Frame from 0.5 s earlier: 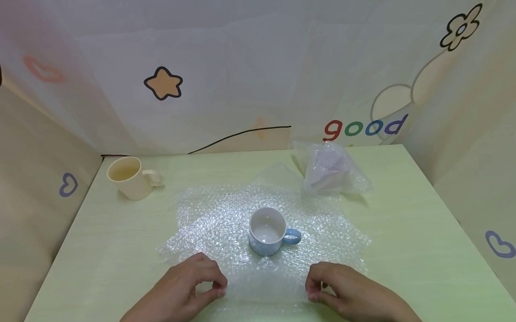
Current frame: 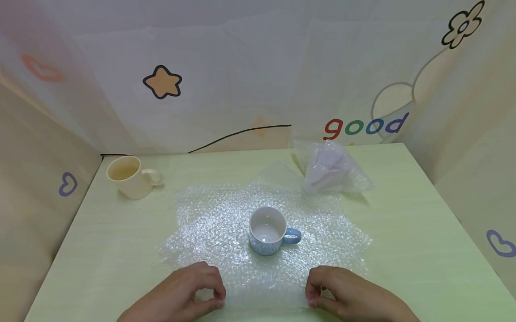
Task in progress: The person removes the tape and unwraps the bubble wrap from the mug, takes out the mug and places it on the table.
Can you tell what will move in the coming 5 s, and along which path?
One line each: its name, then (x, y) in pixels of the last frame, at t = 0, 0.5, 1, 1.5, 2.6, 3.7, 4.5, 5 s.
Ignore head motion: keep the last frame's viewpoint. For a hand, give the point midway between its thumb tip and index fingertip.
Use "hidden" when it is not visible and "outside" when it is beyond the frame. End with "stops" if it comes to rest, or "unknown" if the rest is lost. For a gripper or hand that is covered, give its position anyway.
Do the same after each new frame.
bubble wrap sheet: (266, 250) (267, 250) (268, 252) (279, 250) (274, 248) (274, 247) (274, 253) (274, 253)
left hand: (230, 295) (237, 295) (246, 306) (247, 309) (258, 312) (260, 309) (254, 270) (257, 225)
right hand: (310, 292) (303, 294) (303, 299) (303, 299) (295, 301) (292, 302) (304, 263) (293, 222)

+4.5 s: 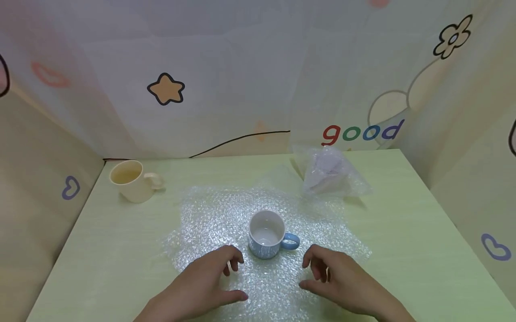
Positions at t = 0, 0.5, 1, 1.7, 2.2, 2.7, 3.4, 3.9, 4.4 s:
blue mug: (267, 234) (267, 234) (267, 234) (267, 233) (266, 230) (250, 220) (193, 213) (162, 213) (140, 213)
left hand: (250, 271) (255, 227) (265, 226) (271, 228) (270, 225) (255, 214) (201, 207) (171, 205) (149, 206)
right hand: (300, 269) (292, 227) (279, 225) (271, 229) (271, 225) (255, 216) (203, 208) (175, 205) (153, 205)

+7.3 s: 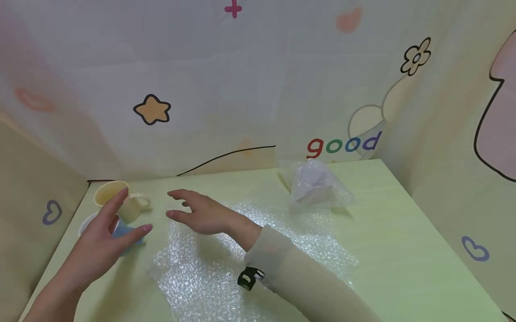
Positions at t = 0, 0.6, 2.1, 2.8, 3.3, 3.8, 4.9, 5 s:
purple mug: (313, 183) (313, 183) (313, 183) (315, 179) (321, 170) (328, 156) (294, 185) (291, 188)
bubble wrap sheet: (315, 188) (315, 188) (315, 188) (316, 185) (321, 177) (327, 163) (294, 191) (291, 195)
left hand: (149, 201) (212, 191) (299, 164) (306, 172) (313, 169) (325, 159) (286, 183) (283, 188)
right hand: (176, 200) (228, 186) (327, 162) (323, 169) (326, 163) (335, 152) (306, 179) (303, 184)

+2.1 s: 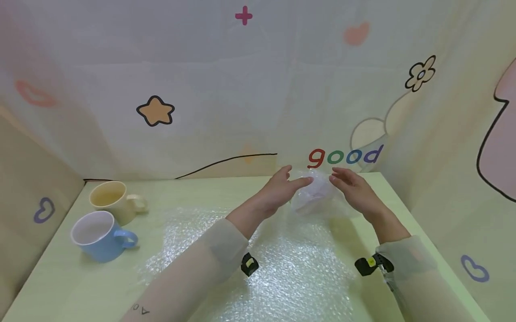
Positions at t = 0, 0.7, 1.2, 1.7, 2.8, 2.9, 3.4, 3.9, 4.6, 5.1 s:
purple mug: (315, 191) (316, 188) (322, 180) (330, 166) (295, 194) (292, 197) (278, 219) (263, 238) (253, 252) (253, 252)
bubble wrap sheet: (318, 196) (317, 195) (322, 186) (329, 173) (295, 200) (291, 204) (278, 225) (262, 244) (254, 259) (258, 261)
left hand: (300, 172) (307, 181) (315, 178) (327, 169) (287, 192) (284, 196) (267, 214) (253, 233) (245, 245) (249, 239)
right hand: (328, 172) (324, 179) (328, 172) (337, 162) (307, 189) (304, 193) (292, 213) (278, 233) (269, 246) (272, 239)

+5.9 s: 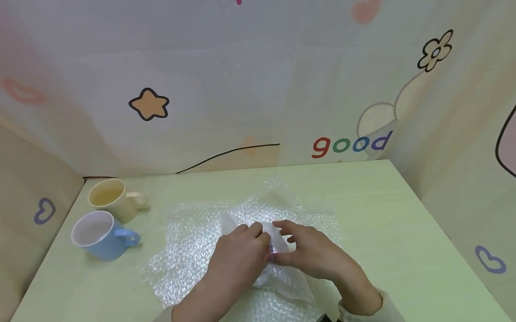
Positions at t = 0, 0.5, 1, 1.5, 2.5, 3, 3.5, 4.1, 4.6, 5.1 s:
purple mug: (267, 247) (269, 247) (270, 247) (270, 246) (260, 250) (256, 249) stops
bubble wrap sheet: (271, 257) (272, 258) (270, 258) (271, 257) (262, 259) (258, 260) (244, 261) (240, 262) (236, 261) (235, 261)
left hand: (268, 243) (269, 243) (268, 243) (266, 237) (254, 227) (244, 224) (218, 219) (207, 231) (187, 231) (173, 232)
right hand: (271, 235) (271, 236) (271, 235) (272, 234) (265, 237) (260, 239) stops

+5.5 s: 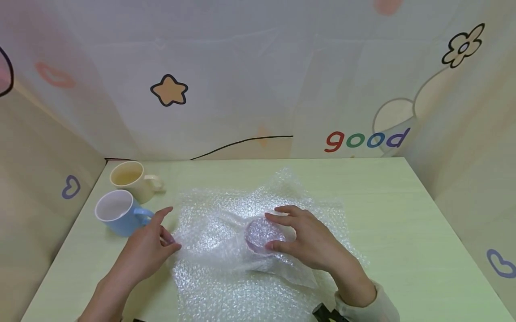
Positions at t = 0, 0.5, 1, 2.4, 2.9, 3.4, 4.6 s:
bubble wrap sheet: (244, 246) (244, 246) (245, 246) (246, 245) (247, 245) (249, 246) (259, 243)
left hand: (185, 223) (187, 231) (194, 241) (210, 242) stops
right hand: (268, 227) (268, 227) (268, 227) (266, 228) (264, 234) (265, 232) (299, 211)

